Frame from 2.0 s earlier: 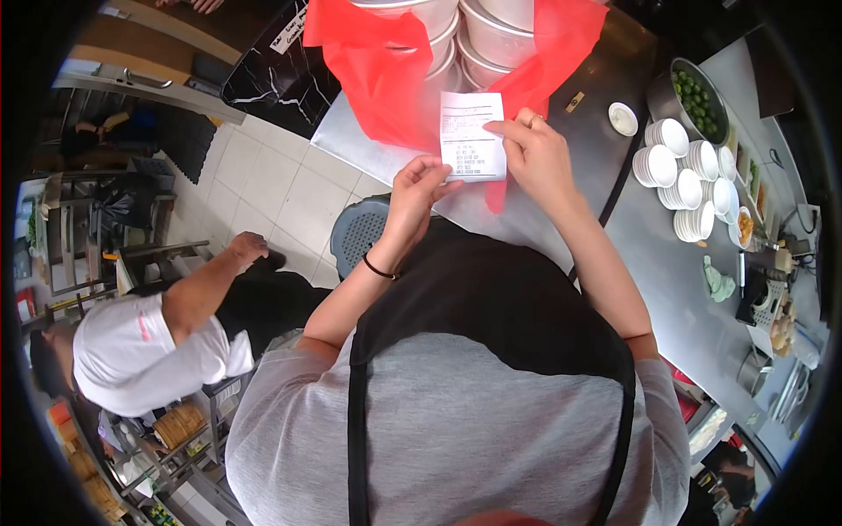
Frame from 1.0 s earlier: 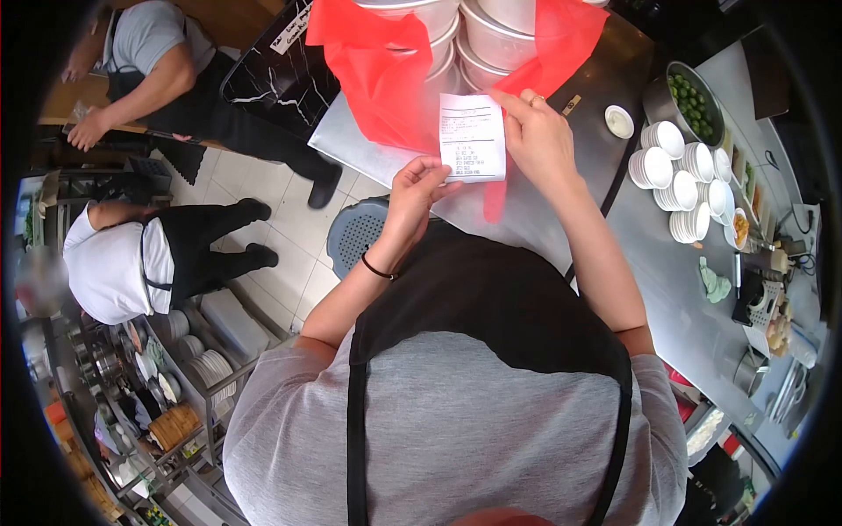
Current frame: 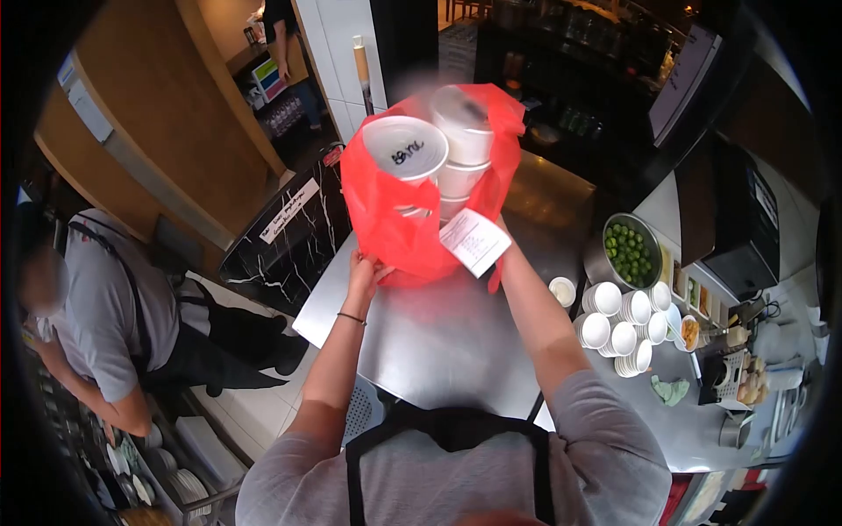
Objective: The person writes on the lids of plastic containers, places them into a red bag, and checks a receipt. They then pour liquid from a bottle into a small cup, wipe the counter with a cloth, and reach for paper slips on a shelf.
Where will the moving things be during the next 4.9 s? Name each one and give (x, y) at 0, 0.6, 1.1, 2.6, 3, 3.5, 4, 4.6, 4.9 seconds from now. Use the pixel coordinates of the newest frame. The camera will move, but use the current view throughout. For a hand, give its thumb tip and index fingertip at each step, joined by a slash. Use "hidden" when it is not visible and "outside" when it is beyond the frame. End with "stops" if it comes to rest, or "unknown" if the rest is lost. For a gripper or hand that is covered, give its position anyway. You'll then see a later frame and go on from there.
red bag of takeaway containers: (428, 187) (435, 138) (440, 145) stops
white printed receipt: (475, 242) (483, 161) (487, 150) hidden hidden hidden hidden hidden hidden
green wiping cloth: (670, 391) (670, 391) (670, 391) (666, 433) (678, 405) (682, 461) (715, 463) (722, 464) (710, 457)
left hand: (377, 245)/(371, 242) (395, 192)/(389, 193) (400, 239)/(390, 238) (595, 443)/(591, 439) (639, 425)/(635, 424) (643, 424)/(638, 424) (689, 445)/(685, 444) (684, 441)/(680, 440) (681, 410)/(677, 406)
right hand: (479, 193)/(471, 189) (486, 139)/(483, 137) (482, 259)/(481, 246) (671, 429)/(674, 424) (676, 406)/(687, 396) (679, 454)/(689, 447) (721, 456)/(728, 455) (729, 445)/(735, 443) (709, 448)/(720, 441)

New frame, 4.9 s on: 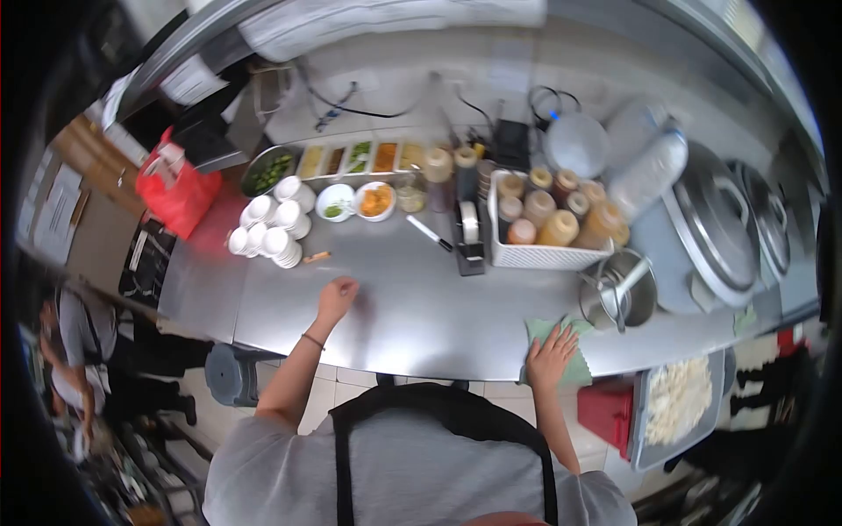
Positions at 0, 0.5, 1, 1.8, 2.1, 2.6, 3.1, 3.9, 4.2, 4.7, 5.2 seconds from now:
green wiping cloth: (556, 351) (515, 310) (392, 265) (454, 309) (575, 373) (454, 308) (373, 306) stops
orange-brown wooden clothespin: (317, 256) (324, 254) (302, 290) (345, 274) (346, 266) (331, 266) stops
white paper order slip: hidden (281, 31) (281, 31) (281, 31) (281, 31) (281, 31) (281, 31) (253, 55) (254, 48) stops
white paper order slip: hidden (341, 10) (341, 10) (341, 10) (341, 10) (341, 10) (341, 10) (341, 10) (347, 12) (299, 28) (306, 24)
white paper order slip: hidden outside outside outside outside outside outside outside outside outside (358, 43)
left hand: (356, 282)/(353, 278) (315, 256)/(315, 245) (293, 289)/(293, 287) (332, 279)/(334, 272) (336, 269)/(338, 264) (311, 228)/(305, 213) (149, 83)/(125, 75) (181, 60)/(150, 51) stops
right hand: (541, 336)/(565, 321) (485, 287)/(507, 272) (344, 254)/(357, 232) (428, 310)/(433, 293) (574, 367)/(587, 357) (448, 295)/(446, 309) (303, 122)/(324, 89) (233, 78)/(255, 70) (330, 33)/(349, 33) (273, 51)/(297, 50) (345, 79)/(363, 84)

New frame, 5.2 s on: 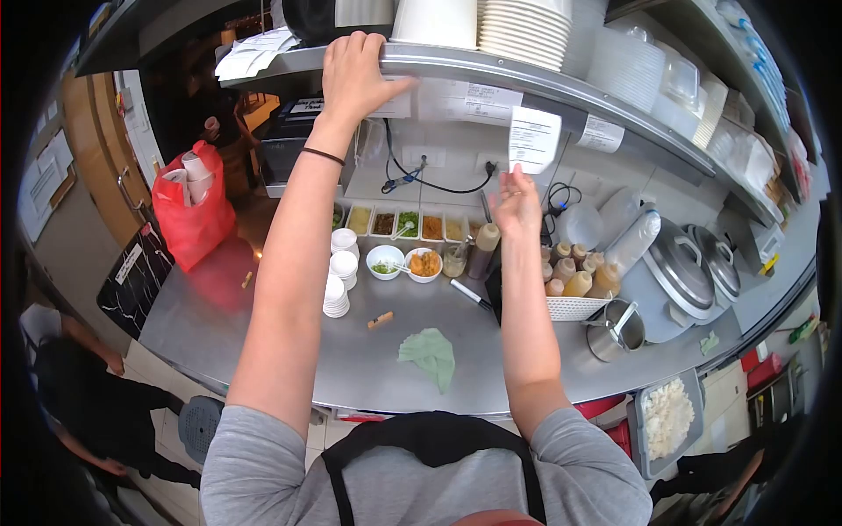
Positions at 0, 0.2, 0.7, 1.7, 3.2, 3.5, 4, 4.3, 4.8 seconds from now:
white paper order slip: (533, 139) (534, 121) (524, 116) stops
white paper order slip: (600, 134) (600, 134) (600, 146) (562, 123) stops
left hand: (411, 74)/(382, 41) (412, 75)/(382, 42) (420, 76)/(382, 41) (420, 66)/(389, 52) (415, 54)/(392, 49) stops
right hand: (520, 159)/(523, 166) (517, 139)/(517, 145) (592, 157)/(586, 156) (463, 252)/(459, 251) (502, 207)/(502, 205) (507, 205)/(510, 204) (501, 214)/(507, 211) (494, 216)/(502, 210) (438, 318)/(434, 312)

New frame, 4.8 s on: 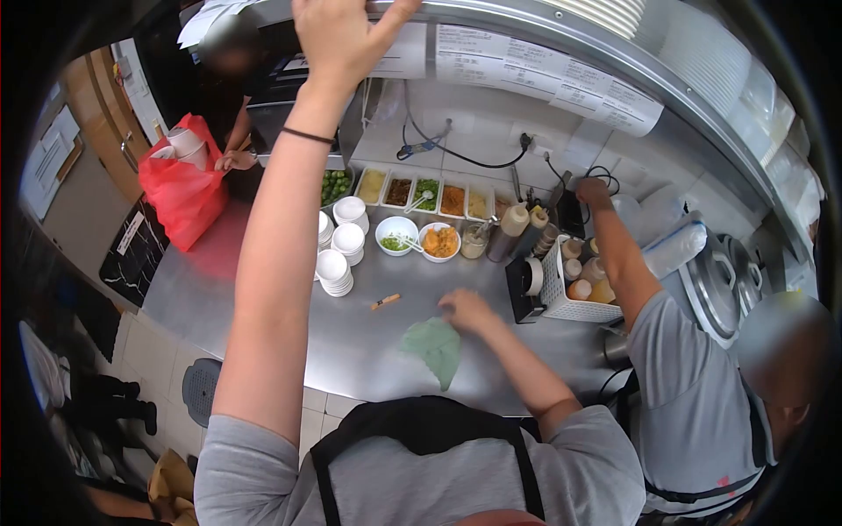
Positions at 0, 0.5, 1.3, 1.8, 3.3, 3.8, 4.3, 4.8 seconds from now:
green wiping cloth: (433, 347) (456, 316) (410, 310) hidden (180, 280) (144, 299) (235, 318) (236, 253)
orange-brown wooden clothespin: (384, 301) (384, 301) (339, 341) (370, 275) stops
yellowish wooden clothespin: hidden (249, 246) (249, 246) (249, 246) (249, 246) (249, 246) (249, 246) (221, 253)
left hand: outside (391, 232)/(385, 207) (323, 358)/(327, 347) (317, 335)/(317, 322) (240, 488)/(243, 492) (193, 425)/(195, 428) (183, 308)/(186, 307) (214, 257)/(216, 254)
right hand: (448, 311)/(444, 303) (455, 309)/(468, 282) (394, 307)/(409, 279) (328, 401)/(317, 396) (165, 292)/(172, 268) (145, 316)/(142, 298) (224, 325)/(232, 304) (216, 267)/(233, 242)

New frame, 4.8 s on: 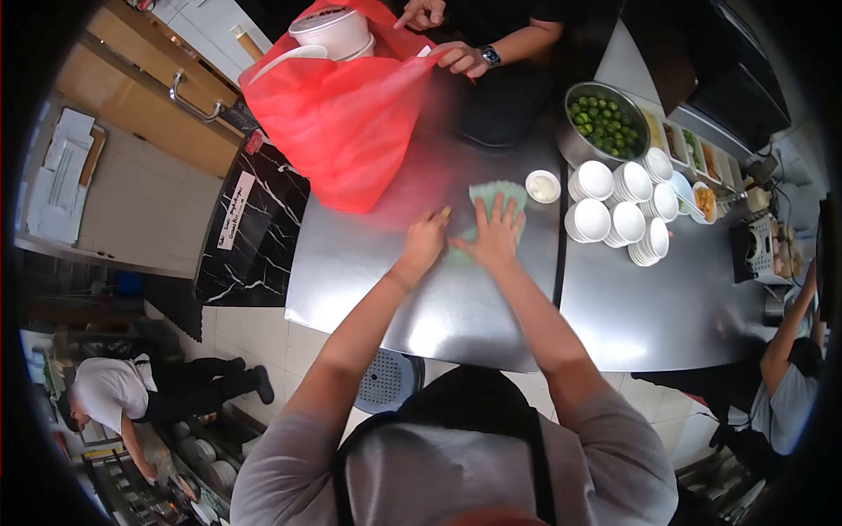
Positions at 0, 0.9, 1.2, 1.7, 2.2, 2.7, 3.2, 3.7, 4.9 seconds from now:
green wiping cloth: (493, 213) (451, 344) (573, 398) (696, 338) (695, 295) (725, 251) (679, 233) (724, 346) (327, 298)
orange-brown wooden clothespin: (669, 241) (669, 241) (669, 241) (669, 241) (668, 234) (680, 315) (659, 349) (585, 361) (382, 421)
yellowish wooden clothespin: (445, 212) (437, 398) (481, 425) (631, 360) (656, 334) (676, 310) (653, 338) (573, 352) (372, 420)
left hand: (444, 221)/(445, 216) (437, 415)/(439, 411) (480, 440)/(478, 439) (635, 369)/(638, 363) (684, 250)/(679, 245) (684, 316)/(681, 315) (663, 338)/(662, 338) (583, 357)/(587, 349) (364, 420)/(371, 415)
right hand: (454, 237)/(482, 195) (459, 373)/(439, 358) (580, 399)/(568, 390) (679, 348)/(693, 331) (685, 316)/(694, 297) (710, 258)/(717, 243) (674, 245)/(676, 228) (714, 347)/(720, 338) (341, 316)/(323, 296)

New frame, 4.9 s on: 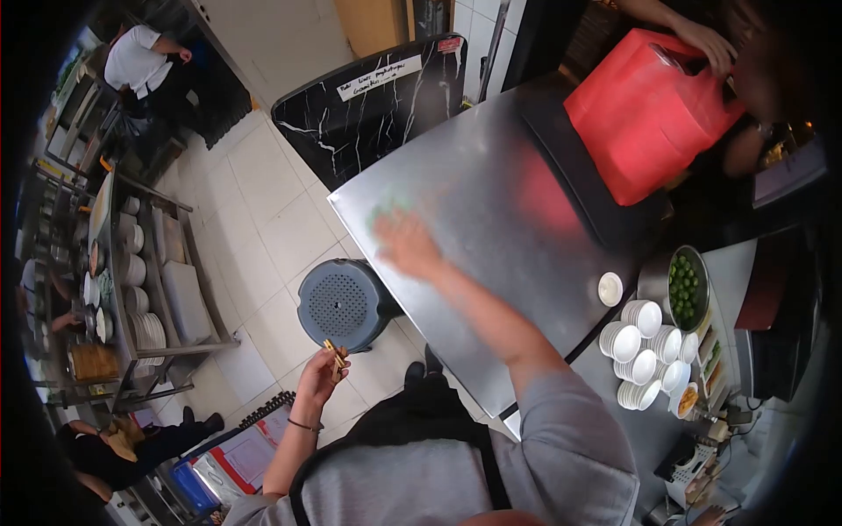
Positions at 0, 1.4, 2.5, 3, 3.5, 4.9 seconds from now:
green wiping cloth: (391, 220) (565, 283) (587, 443) (644, 484) (515, 485) (629, 464)
orange-brown wooden clothespin: (341, 359) (357, 366) (539, 429) (508, 456) (533, 443) (657, 395)
yellowish wooden clothespin: (331, 351) (347, 337) (536, 386) (493, 413) (525, 405) (646, 370)
left hand: (327, 347)/(335, 346) (357, 363)/(364, 362) (564, 494)/(566, 492) (548, 512)/(550, 508) (563, 523)/(567, 520) (528, 523)/(532, 514)
right hand: (390, 245)/(389, 215) (548, 296)/(564, 283) (571, 466)/(588, 460) (643, 482)/(645, 484) (540, 492)/(538, 485) (625, 465)/(625, 456)

